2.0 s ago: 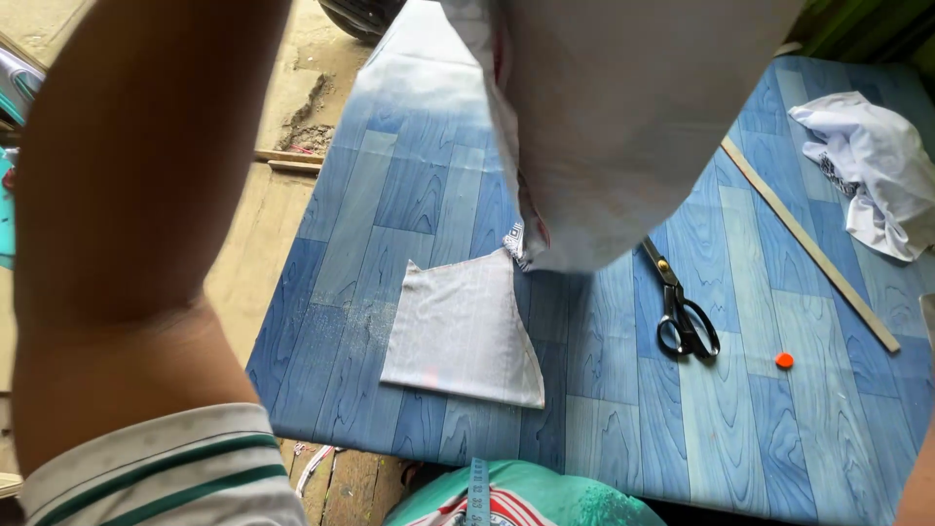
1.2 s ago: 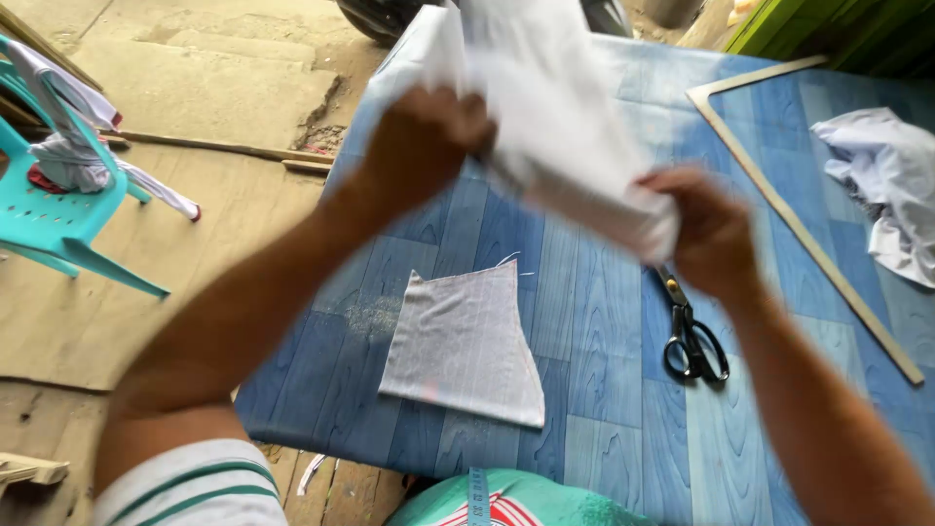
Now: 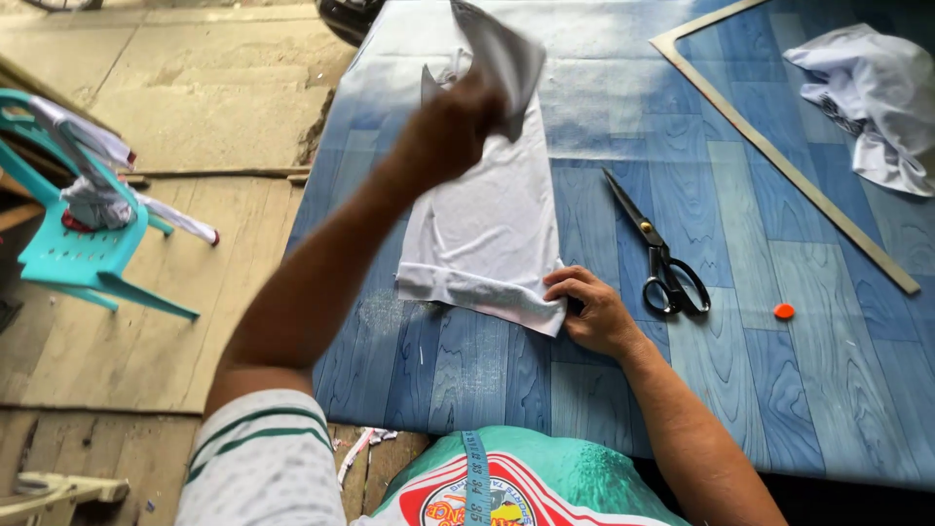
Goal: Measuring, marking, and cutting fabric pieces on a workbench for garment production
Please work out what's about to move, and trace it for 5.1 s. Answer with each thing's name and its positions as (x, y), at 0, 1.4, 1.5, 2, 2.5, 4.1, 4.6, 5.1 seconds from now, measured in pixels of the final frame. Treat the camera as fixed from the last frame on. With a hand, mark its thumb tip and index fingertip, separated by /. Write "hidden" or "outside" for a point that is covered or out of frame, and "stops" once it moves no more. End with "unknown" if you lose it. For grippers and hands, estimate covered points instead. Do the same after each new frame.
large white garment piece with printed trim: (482, 219) (464, 218) (462, 215) (483, 232) (459, 250) (536, 290) (481, 479) outside
left hand: (496, 130)/(494, 126) (467, 305)/(471, 275) (466, 289)/(467, 276) (487, 153)/(485, 144) (450, 328)/(459, 279) unknown
right hand: (559, 309)/(547, 299) (518, 321)/(509, 280) (522, 314)/(512, 282) (534, 296)/(537, 259) (497, 326)/(506, 262) (536, 295)/(569, 270) (502, 516)/(512, 498) outside

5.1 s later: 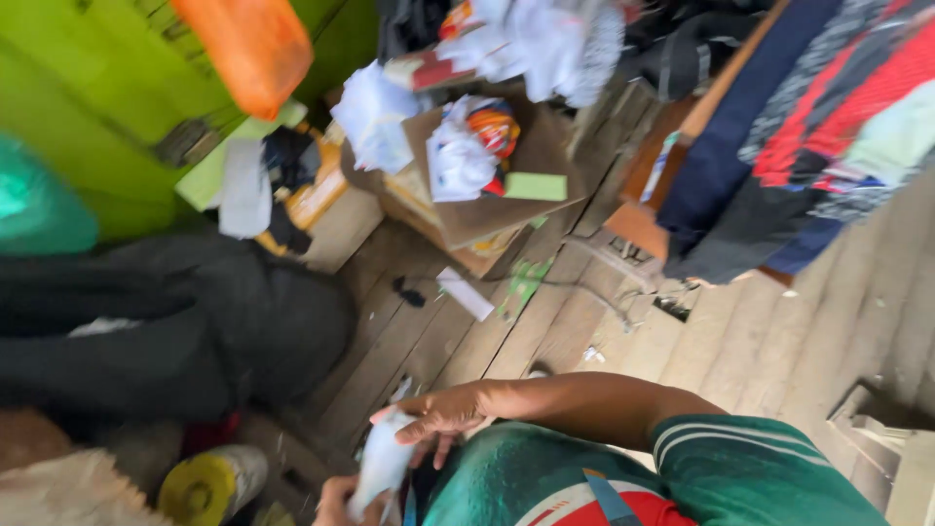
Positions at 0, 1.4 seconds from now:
large white garment piece with printed trim: (383, 460) (687, 392)
left hand: (384, 495)/(366, 484) (669, 396)/(662, 390)
right hand: (400, 438)/(374, 420) (702, 397)/(681, 380)

